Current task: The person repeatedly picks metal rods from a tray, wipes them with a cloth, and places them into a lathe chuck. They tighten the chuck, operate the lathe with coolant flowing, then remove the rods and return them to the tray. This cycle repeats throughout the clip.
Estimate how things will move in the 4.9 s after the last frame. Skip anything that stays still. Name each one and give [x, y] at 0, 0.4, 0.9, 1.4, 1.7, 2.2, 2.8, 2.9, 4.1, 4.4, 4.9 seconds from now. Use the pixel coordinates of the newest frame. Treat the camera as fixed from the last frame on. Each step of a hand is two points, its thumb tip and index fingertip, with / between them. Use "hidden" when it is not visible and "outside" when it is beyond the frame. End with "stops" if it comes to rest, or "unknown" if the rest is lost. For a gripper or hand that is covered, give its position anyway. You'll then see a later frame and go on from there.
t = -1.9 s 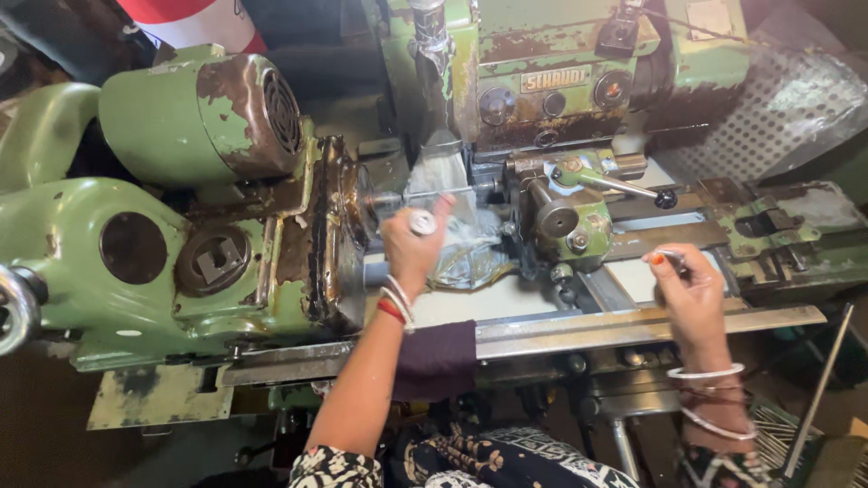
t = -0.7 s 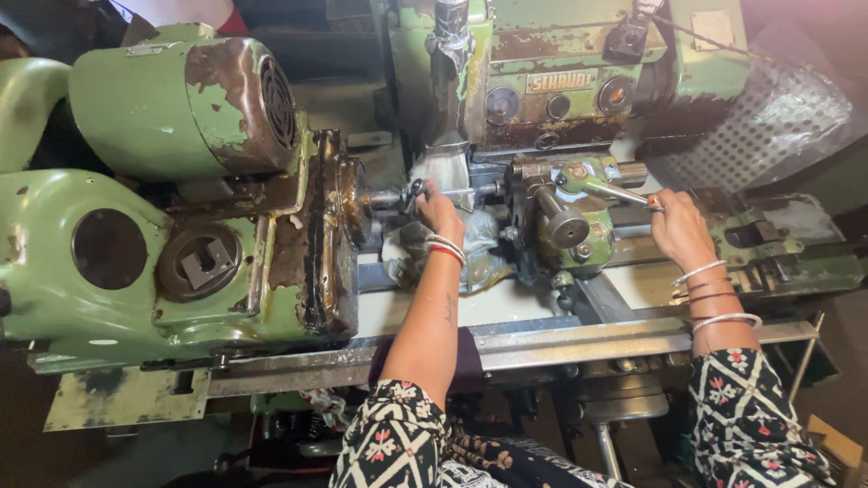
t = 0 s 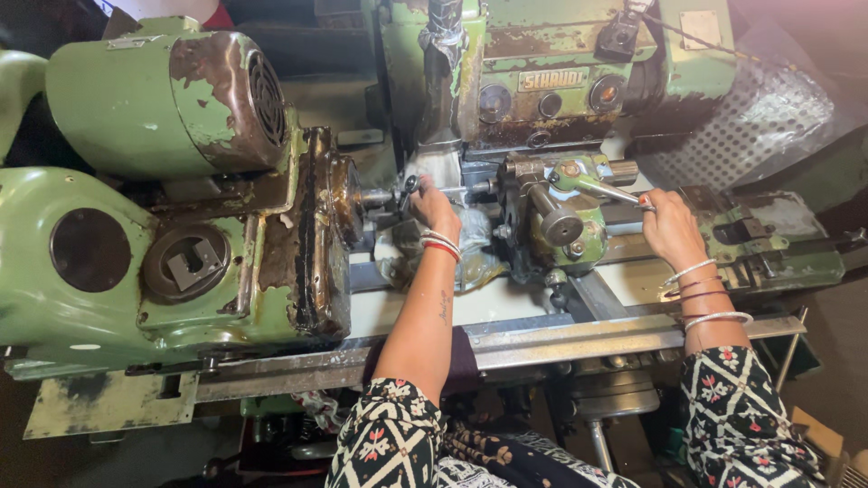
steel rod: [453, 190] [454, 189] [454, 216] [448, 208] [446, 208] [349, 286] [131, 461] [206, 484] outside outside outside
steel rod: hidden hidden [447, 205] [432, 191] [438, 192] [430, 192] [430, 192] hidden hidden hidden hidden
metal lathe dog clamp: [389, 198] [389, 198] hidden hidden hidden hidden [118, 462] [136, 467] outside [346, 448] [377, 418]
metal lathe dog clamp: [411, 184] [410, 185] [406, 197] [398, 193] [397, 197] [384, 199] [384, 199] hidden hidden hidden hidden
small metal key wrench: [647, 206] [647, 206] [650, 203] [648, 208] [646, 211] [592, 310] [538, 410] hidden hidden hidden hidden
left hand: [420, 175]/[426, 176] [420, 173]/[426, 177] [407, 177]/[414, 180] [400, 177]/[414, 179] [396, 178]/[411, 179] [485, 211]/[460, 203] [155, 436]/[143, 430] [235, 456]/[221, 464] outside outside outside
right hand: [651, 208]/[645, 199] [652, 208]/[645, 199] [653, 205]/[646, 198] [650, 206]/[645, 199] [649, 215]/[643, 198] [765, 323]/[759, 323] [532, 414]/[535, 404] [445, 441]/[444, 439] [310, 458]/[311, 469] [391, 415]/[392, 423] [422, 389]/[422, 401]

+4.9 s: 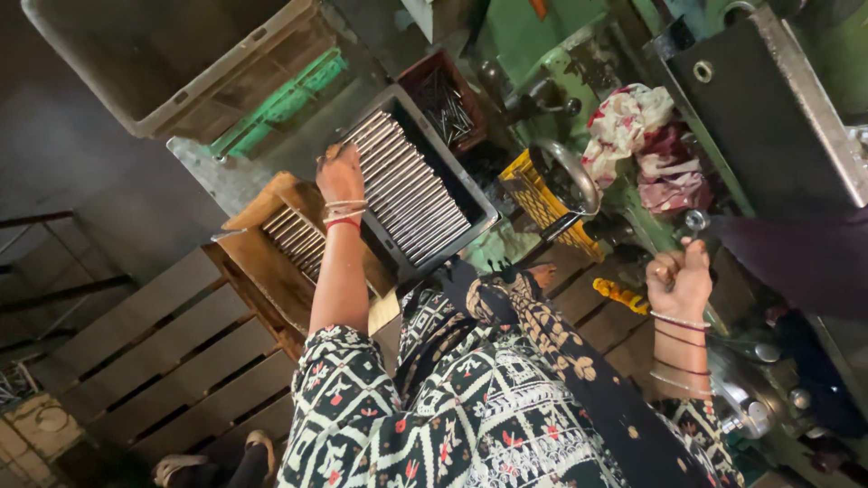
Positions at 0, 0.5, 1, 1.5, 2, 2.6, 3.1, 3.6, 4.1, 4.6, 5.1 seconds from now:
steel rod: hidden hidden [338, 283] [543, 185] [578, 210] [624, 227] [645, 229] [743, 232] outside outside outside
metal lathe dog clamp: [694, 221] [681, 214] [671, 197] [575, 166] [624, 166] [615, 275] [648, 229] [746, 232] outside outside outside
small metal key wrench: hidden [666, 279] [665, 270] hidden hidden hidden [690, 303] outside outside outside outside
left hand: [353, 151]/[355, 149] [347, 280]/[343, 281] [341, 281]/[339, 275] [544, 194]/[551, 165] [616, 170]/[622, 160] [668, 283]/[650, 275] [678, 246]/[648, 227] [783, 235]/[748, 227] outside outside outside
right hand: [705, 240]/[690, 245] [689, 231]/[675, 239] [683, 217]/[673, 225] [592, 191]/[584, 196] [647, 182]/[640, 182] [620, 260]/[604, 288] [695, 298]/[680, 299] outside outside outside outside

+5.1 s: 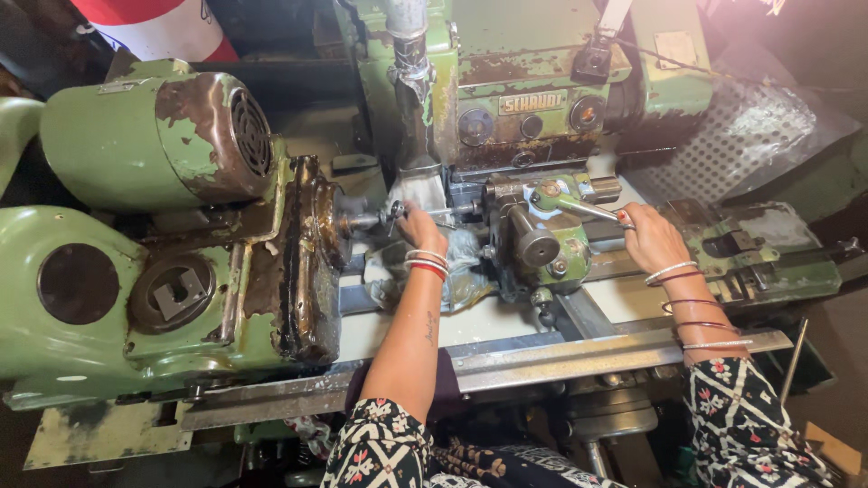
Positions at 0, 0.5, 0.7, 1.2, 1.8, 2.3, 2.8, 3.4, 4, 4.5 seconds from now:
steel rod: [439, 211] [441, 212] [442, 212] [439, 211] [438, 212] [442, 242] [434, 230] [427, 234] [330, 309] [167, 436]
steel rod: [433, 235] [449, 225] [450, 225] [448, 225] [444, 225] [427, 218] [420, 214] stops
metal lathe dog clamp: [397, 209] [396, 210] [396, 209] [396, 207] [395, 209] [387, 212] [384, 218] [382, 221] [369, 223] [369, 223]
metal lathe dog clamp: [380, 220] [380, 220] [380, 220] [380, 220] [380, 220] hidden hidden hidden hidden [136, 450]
left hand: [401, 199]/[404, 210] [402, 198]/[405, 212] [401, 198]/[403, 212] [400, 199]/[403, 215] [402, 196]/[410, 205] [392, 199]/[398, 204] [385, 201]/[395, 203] [380, 202]/[396, 202] [470, 238]/[446, 231] [197, 421]/[167, 423]
right hand: [630, 226]/[624, 215] [630, 225]/[625, 216] [630, 225]/[625, 216] [632, 226]/[626, 215] [632, 227]/[626, 218] [623, 229]/[626, 231] [629, 216]/[627, 216] [629, 232]/[623, 217] [692, 345]/[691, 338] [574, 423]/[577, 422]

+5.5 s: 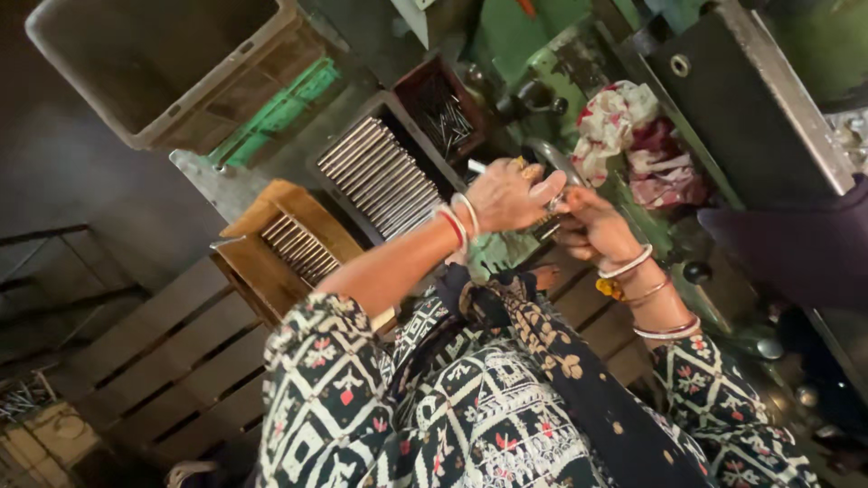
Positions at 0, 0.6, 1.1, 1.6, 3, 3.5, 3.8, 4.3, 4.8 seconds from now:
steel rod: [502, 176] [379, 149] hidden hidden hidden hidden hidden hidden hidden
steel rod: hidden hidden hidden hidden hidden [546, 176] [526, 155] [562, 152] [592, 149]
metal lathe dog clamp: [557, 202] [639, 178] [679, 224] [660, 186] [560, 177] [549, 251] [558, 196] [579, 171] [597, 150]
small metal key wrench: hidden hidden hidden hidden hidden hidden [608, 243] [758, 292] outside
left hand: [559, 205]/[558, 176] [392, 153]/[396, 144] [287, 234]/[288, 232] [341, 282]/[333, 274] [571, 188]/[574, 157] [594, 257]/[572, 248] [582, 197]/[549, 185] [552, 123]/[518, 130] [637, 138]/[592, 143]
right hand: [570, 199]/[566, 208] [648, 193]/[640, 198] [689, 241]/[677, 246] [677, 205]/[671, 215] [571, 168]/[561, 190] [551, 230]/[552, 268] [622, 237]/[610, 248] [754, 284]/[731, 289] outside

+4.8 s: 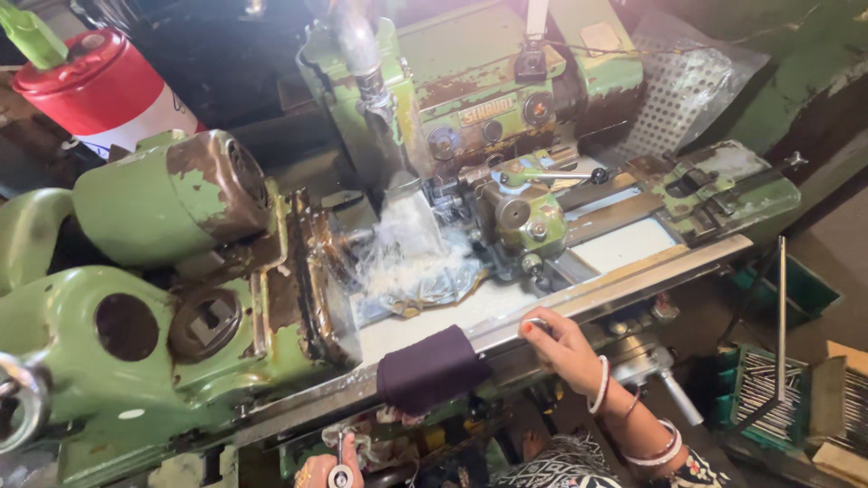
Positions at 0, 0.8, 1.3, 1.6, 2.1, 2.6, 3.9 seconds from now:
steel rod: hidden [427, 208] [437, 208] [431, 210] [429, 211] [428, 211] [439, 228]
steel rod: [340, 479] [437, 229] [445, 225] [440, 221] [441, 221] [439, 222] [428, 218]
metal lathe dog clamp: [342, 476] [395, 215] [397, 215] [393, 216] stops
small metal key wrench: [537, 324] [616, 132] [593, 180] [592, 179] [593, 181] [595, 181] hidden
left hand: [349, 435]/[336, 477] [409, 193]/[416, 197] [397, 200]/[404, 208] [394, 200]/[398, 210] [395, 203]/[401, 215] [394, 203]/[399, 215] [389, 200]/[397, 204]
right hand: [527, 330]/[523, 336] [610, 129]/[611, 125] [599, 180]/[589, 173] [596, 180]/[589, 174] [599, 182]/[589, 174] [599, 182]/[589, 174] [597, 184]/[594, 181]

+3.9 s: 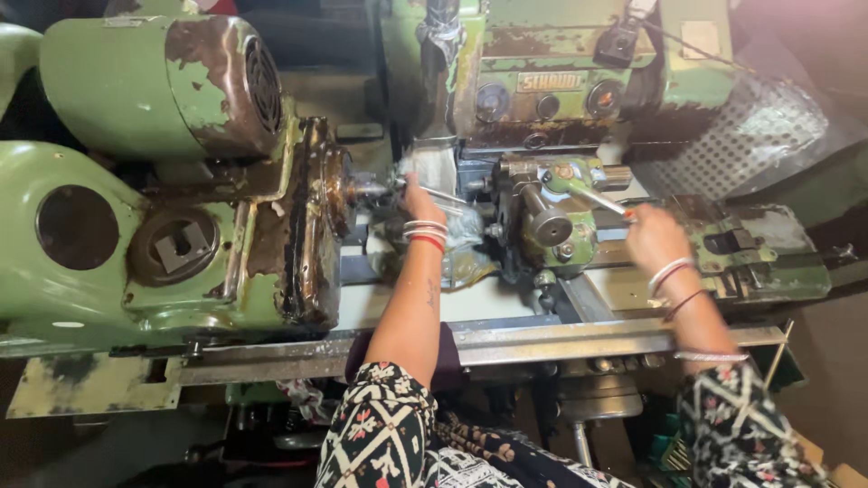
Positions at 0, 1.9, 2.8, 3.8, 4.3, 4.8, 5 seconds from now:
steel rod: [450, 210] hidden hidden outside outside outside hidden
steel rod: [442, 195] [426, 187] hidden hidden hidden hidden hidden
metal lathe dog clamp: hidden hidden [339, 421] [279, 482] [305, 386] [373, 388] [390, 379]
metal lathe dog clamp: [400, 180] [381, 188] hidden hidden hidden hidden hidden
left hand: [407, 162]/[413, 169] [472, 215]/[457, 202] [319, 445]/[300, 440] outside outside outside outside
right hand: [634, 221]/[632, 216] [717, 334]/[722, 335] [350, 409]/[354, 423] [271, 482]/outside [312, 401]/[315, 408] [384, 388]/[384, 397] [403, 379]/[405, 388]

